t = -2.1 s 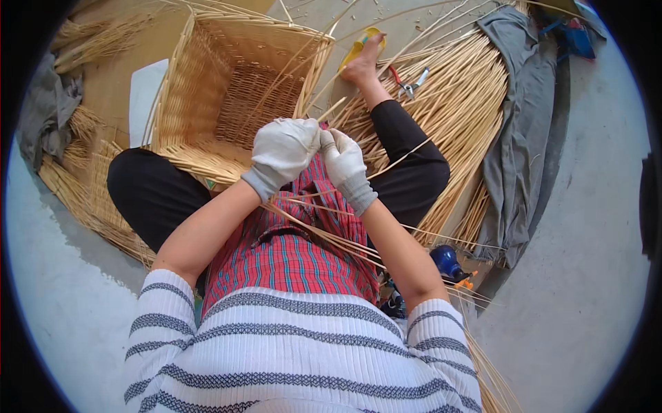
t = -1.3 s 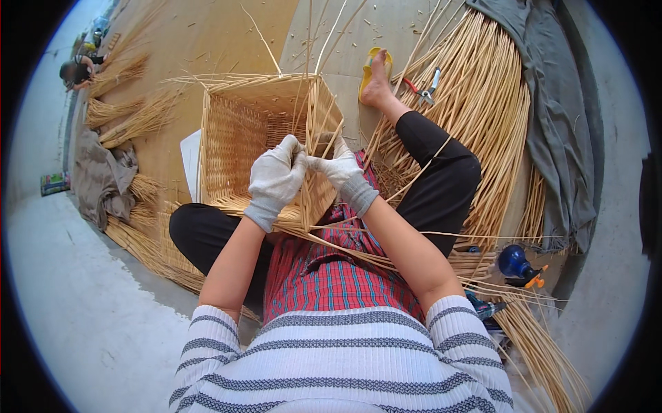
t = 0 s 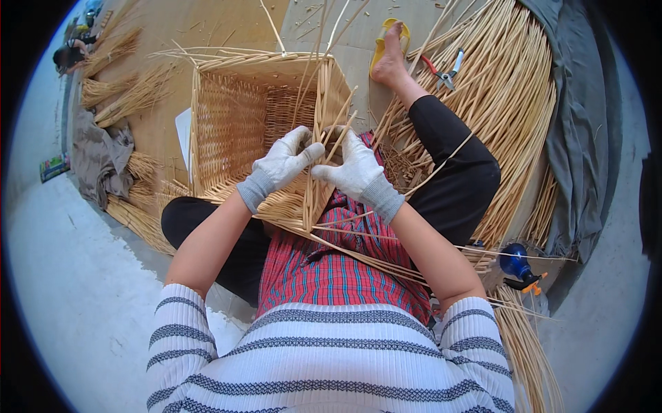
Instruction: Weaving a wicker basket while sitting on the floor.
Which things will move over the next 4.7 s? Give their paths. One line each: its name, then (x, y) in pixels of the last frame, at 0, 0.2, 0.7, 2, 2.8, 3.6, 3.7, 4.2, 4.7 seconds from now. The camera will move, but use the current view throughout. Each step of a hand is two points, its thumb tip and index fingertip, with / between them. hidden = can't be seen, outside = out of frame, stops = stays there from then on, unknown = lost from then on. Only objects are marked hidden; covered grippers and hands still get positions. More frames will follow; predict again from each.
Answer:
square wicker basket: (271, 139) (267, 140) (269, 131) (261, 135) (264, 145) (258, 146) (256, 146) (257, 140) (255, 140)
white work glove with grey cuff: (358, 176) (352, 233) (341, 238) (332, 213) (368, 163) (364, 114) (359, 109) (361, 96) (398, 123)
left hand: (322, 151)/(317, 146) (316, 158)/(311, 159) (327, 153)/(320, 159) (327, 159)/(311, 124) (322, 215)/(303, 207) (329, 147)/(323, 115) (331, 145)/(323, 114) (332, 142)/(319, 111) (332, 137)/(328, 133)
right hand: (312, 169)/(327, 141) (306, 213)/(333, 204) (299, 222)/(323, 218) (292, 199)/(313, 190) (323, 143)/(344, 136) (319, 115)/(310, 99) (321, 118)/(308, 101) (330, 120)/(330, 104) (357, 125)/(357, 119)

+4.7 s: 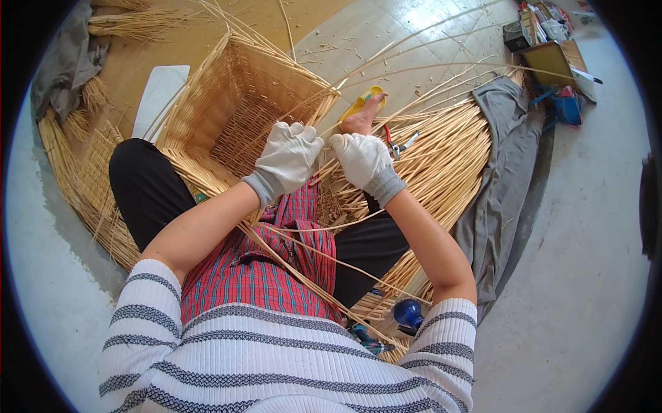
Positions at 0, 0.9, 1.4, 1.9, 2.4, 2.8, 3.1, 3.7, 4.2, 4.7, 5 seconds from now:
white work glove with grey cuff: (367, 165) (328, 187) (317, 159) (299, 157) (299, 154) (299, 157) (304, 155) (305, 164) (315, 166) (326, 163) (286, 223)
left hand: (315, 154)/(314, 149) (315, 153)/(319, 149) (298, 125)/(301, 115) (292, 120)/(292, 111) (283, 127)/(282, 125) (284, 126)/(282, 124) (284, 126)/(284, 126) (289, 124)/(288, 119) (288, 128)/(289, 133) (300, 132)/(295, 139) (295, 134)/(294, 136)
right hand: (335, 154)/(338, 150) (320, 151)/(313, 153) (316, 117)/(309, 122) (280, 124)/(290, 116) (281, 130)/(292, 126) (280, 131)/(294, 127) (281, 130)/(295, 126) (279, 137)/(303, 128) (283, 141)/(307, 130) (291, 146)/(309, 126) (253, 191)/(279, 189)

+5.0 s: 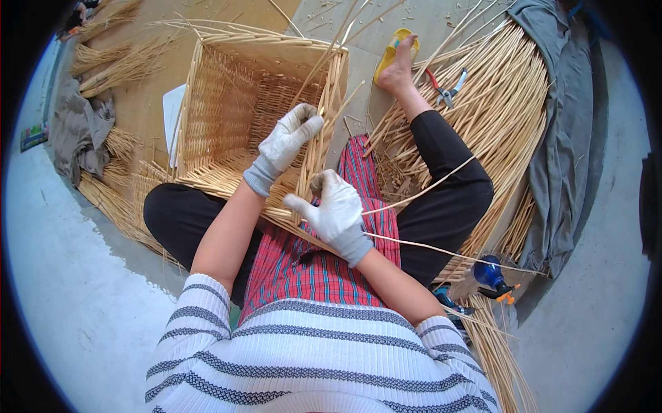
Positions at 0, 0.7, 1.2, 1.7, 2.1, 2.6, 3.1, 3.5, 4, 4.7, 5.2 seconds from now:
square wicker basket: (259, 122) (267, 125) (271, 114) (275, 119) (276, 122) (272, 108) (274, 106) (280, 116) (282, 122) (282, 118) (283, 113)
white work glove with grey cuff: (338, 216) (336, 202) (381, 141) (378, 128) (379, 127) (411, 122) (359, 106) (363, 139) (360, 154) (361, 151) (411, 152)
left hand: (320, 118)/(320, 119) (330, 109)/(326, 118) (333, 127)/(321, 116) (340, 126)/(337, 125) (344, 128)/(342, 125) (325, 138)/(308, 122) (337, 148)/(322, 155) (326, 193)/(310, 189) (320, 205)/(312, 192) (328, 178)/(323, 161) (365, 147)/(344, 108)
right hand: (293, 193)/(323, 181) (289, 188)/(318, 174) (343, 115)/(351, 109) (341, 114)/(350, 108) (337, 117)/(346, 114) (378, 94)/(380, 75) (337, 129)/(323, 116) (337, 161)/(330, 144) (335, 172)/(332, 161) (332, 175)/(328, 155) (385, 125)/(387, 113)

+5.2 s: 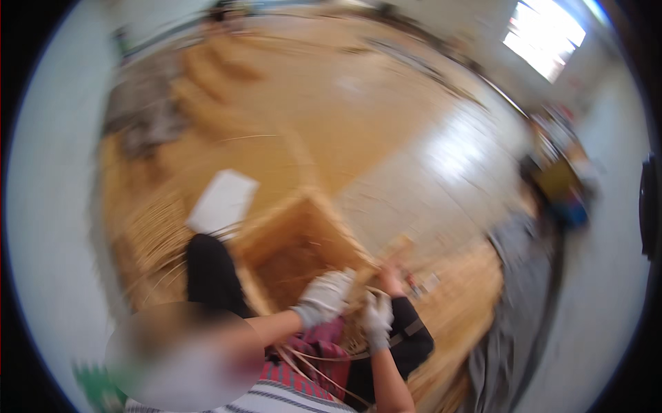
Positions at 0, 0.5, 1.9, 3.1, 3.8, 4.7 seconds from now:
white work glove with grey cuff: (378, 318) (378, 295) (378, 310) (297, 327) (316, 346) (326, 351)
left hand: (352, 302)/(349, 273) (349, 292)/(345, 276) (350, 296)/(348, 290) (281, 240)/(309, 249) (304, 282)/(318, 299) (317, 288)/(322, 286)
right hand: (367, 295)/(371, 288) (365, 270)/(362, 264) (360, 297)/(361, 292) (296, 300)/(320, 285) (303, 319)/(306, 290) (338, 336)/(322, 312)

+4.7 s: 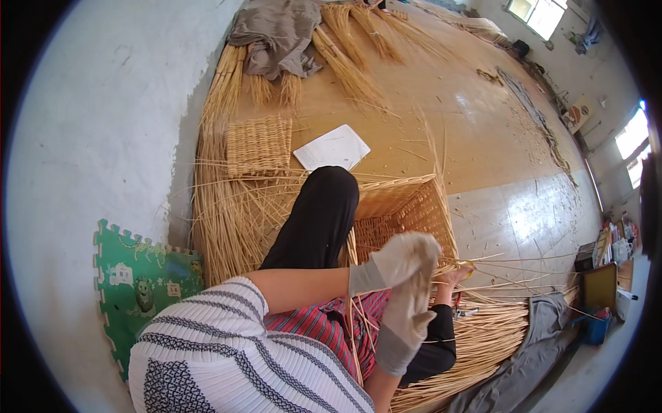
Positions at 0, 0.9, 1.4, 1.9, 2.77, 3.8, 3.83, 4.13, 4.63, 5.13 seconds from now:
square wicker basket: (398, 229) (398, 229) (398, 229) (398, 229) (398, 229) (395, 237) (390, 237) (389, 241) (391, 246) (397, 249)
white work glove with grey cuff: (405, 315) (381, 256) (393, 312) (396, 318) (417, 293) (416, 377) (413, 379) outside (434, 388) (434, 388)
left hand: (435, 255)/(436, 256) (422, 287)/(429, 281) (407, 309)/(413, 307) (391, 312)/(401, 312) (422, 276)/(424, 292) (345, 292)/(345, 281) (342, 290)/(342, 278) (328, 289)/(338, 275) (329, 295)/(341, 277) (373, 278)/(370, 272)
right hand: (425, 305)/(417, 279) (430, 247)/(441, 239) (472, 262)/(469, 256) (465, 258)/(454, 251) (384, 308)/(419, 290) (430, 378)/(427, 368) (427, 379)/(425, 368) outside/(424, 411) (426, 358)/(428, 358) (349, 363)/(351, 362)

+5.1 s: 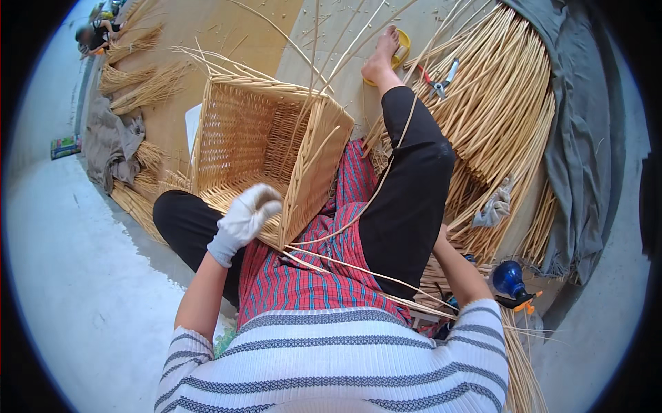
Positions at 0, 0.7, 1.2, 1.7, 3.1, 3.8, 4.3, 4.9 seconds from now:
square wicker basket: (269, 157) (261, 151) (263, 151) (257, 150) (267, 153) (264, 150) stops
small dark-bladed knife: hidden (358, 132) (346, 130) (343, 136) (337, 120) (321, 164) (309, 197) (349, 198)
left hand: (281, 207)/(279, 201) (322, 133)/(319, 118) (317, 136)/(318, 122) (315, 134)/(310, 117) (316, 130)/(311, 126) (325, 135)/(320, 137) (336, 152)/(325, 108) (312, 156)/(311, 146)
right hand: (421, 228)/(424, 223) (358, 142)/(355, 148) (355, 135)/(352, 127) (346, 139)/(340, 136) (348, 118)/(343, 113) (377, 131)/(375, 127) (289, 196)/(317, 189) (342, 174)/(343, 182)

